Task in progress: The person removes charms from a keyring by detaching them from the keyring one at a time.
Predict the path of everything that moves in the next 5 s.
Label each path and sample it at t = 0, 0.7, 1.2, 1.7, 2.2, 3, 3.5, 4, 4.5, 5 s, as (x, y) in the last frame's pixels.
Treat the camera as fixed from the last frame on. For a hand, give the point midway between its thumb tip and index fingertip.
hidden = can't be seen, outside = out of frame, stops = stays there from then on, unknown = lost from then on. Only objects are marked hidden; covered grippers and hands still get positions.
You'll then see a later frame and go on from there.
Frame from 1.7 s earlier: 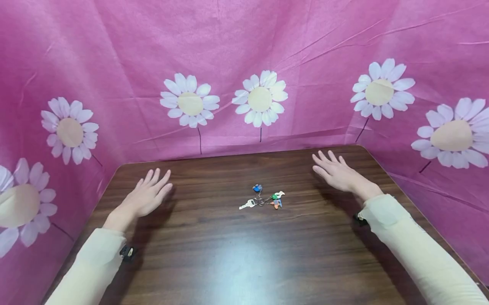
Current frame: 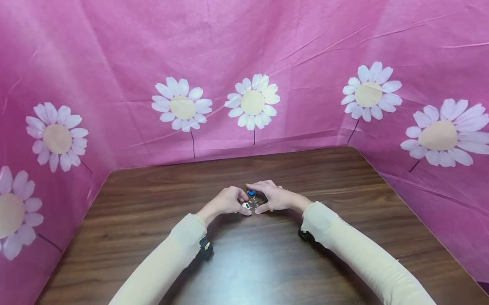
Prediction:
keyring with key and blue and green charms: (252, 202) (253, 203) (254, 203) (255, 206) (259, 216) (260, 212) (256, 210) stops
orange and blue figure charm: hidden hidden hidden (257, 217) (269, 229) (269, 226) (263, 223) (262, 218) (254, 226) (252, 215)
left hand: (254, 208) (253, 210) (251, 210) (255, 209) (257, 221) (258, 217) (255, 208) (251, 209) stops
right hand: (255, 200) (255, 206) (257, 210) (261, 207) (268, 218) (267, 210) (264, 208) (265, 212) (262, 209) (262, 214)

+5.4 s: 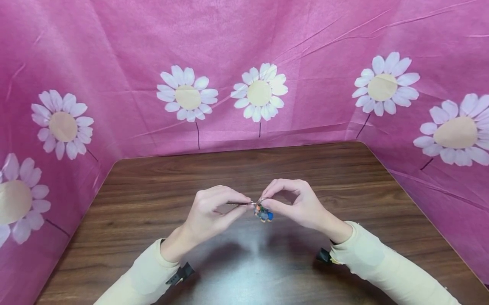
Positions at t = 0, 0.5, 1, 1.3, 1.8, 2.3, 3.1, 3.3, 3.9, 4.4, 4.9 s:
keyring with key and blue and green charms: (260, 208) (260, 209) (260, 204) (259, 204) (259, 203) (258, 208) (255, 213) (251, 218) (253, 215) (251, 214) (250, 218)
orange and blue figure charm: (259, 211) (260, 217) (259, 212) (260, 210) (262, 208) (258, 215) (265, 217) (256, 220) (252, 228) (259, 221) (257, 224)

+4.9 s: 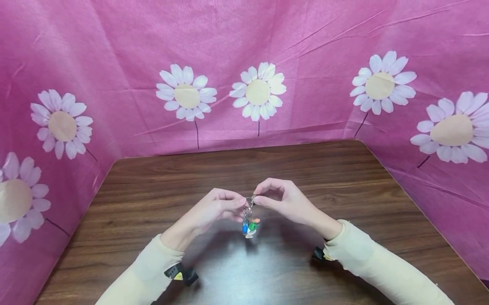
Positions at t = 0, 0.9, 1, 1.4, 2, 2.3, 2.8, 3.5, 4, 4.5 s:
keyring with key and blue and green charms: (249, 216) (250, 215) (250, 214) (250, 214) (250, 203) (251, 204) (250, 203) stops
orange and blue figure charm: (256, 221) (256, 227) (252, 223) (252, 222) (249, 220) (248, 219) (246, 217) (253, 208) (250, 208) (249, 210)
left hand: (252, 207) (255, 208) (256, 209) (256, 207) (254, 195) stops
right hand: (260, 200) (260, 202) (260, 200) (261, 197) (258, 213) (256, 213) (261, 207) (262, 203) (261, 207) (257, 210)

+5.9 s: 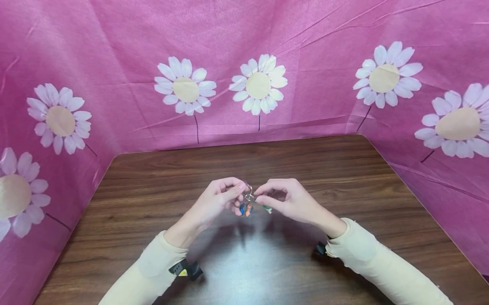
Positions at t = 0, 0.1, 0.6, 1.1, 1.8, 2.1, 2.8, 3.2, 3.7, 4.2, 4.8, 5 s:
orange and blue figure charm: (248, 211) (246, 210) (256, 207) hidden hidden hidden hidden hidden hidden (260, 203) (260, 208) (264, 203)
right hand: (261, 201) (259, 205) (262, 203) (259, 205) (255, 205) (254, 210) (266, 198) (259, 196) (259, 196) (261, 194) stops

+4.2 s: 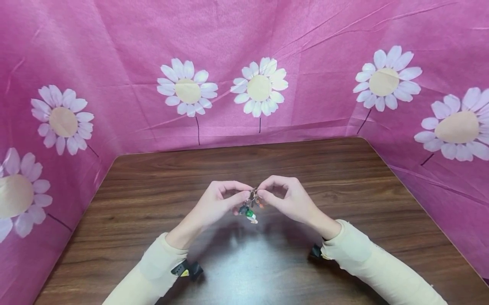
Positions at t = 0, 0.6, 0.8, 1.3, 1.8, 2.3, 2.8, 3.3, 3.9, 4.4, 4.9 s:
orange and blue figure charm: (261, 204) (261, 209) (265, 204) (263, 209) (256, 210) (250, 210) (258, 210) (262, 211) (257, 210) (260, 208) (255, 207)
left hand: (256, 195) (256, 195) (257, 194) (260, 203) (260, 204) (256, 202) (251, 206) (255, 203) (255, 200) (253, 197) (253, 198)

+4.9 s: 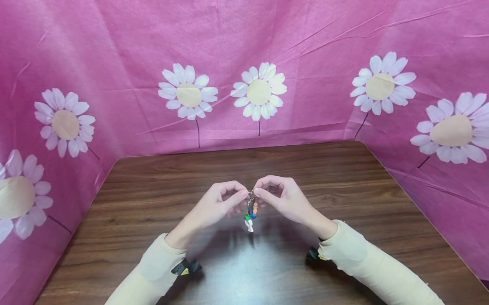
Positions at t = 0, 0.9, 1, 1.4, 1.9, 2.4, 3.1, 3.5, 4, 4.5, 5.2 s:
keyring with key and blue and green charms: (251, 208) (250, 207) (250, 206) (251, 206) (249, 193) (244, 199) (236, 206) (241, 205) (243, 203) (244, 204) (248, 197)
orange and blue figure charm: (255, 208) (259, 208) (259, 208) (258, 210) (262, 210) (272, 198) (292, 197) (291, 191) (291, 189) (291, 189) hidden
left hand: (252, 199) (254, 201) (254, 201) (255, 198) (247, 187) (243, 192) (238, 197) (243, 195) (244, 195) (244, 192) (249, 186)
right hand: (259, 194) (260, 195) (261, 195) (260, 197) (263, 200) (280, 187) (295, 183) (295, 177) (295, 177) (292, 173) (255, 200)

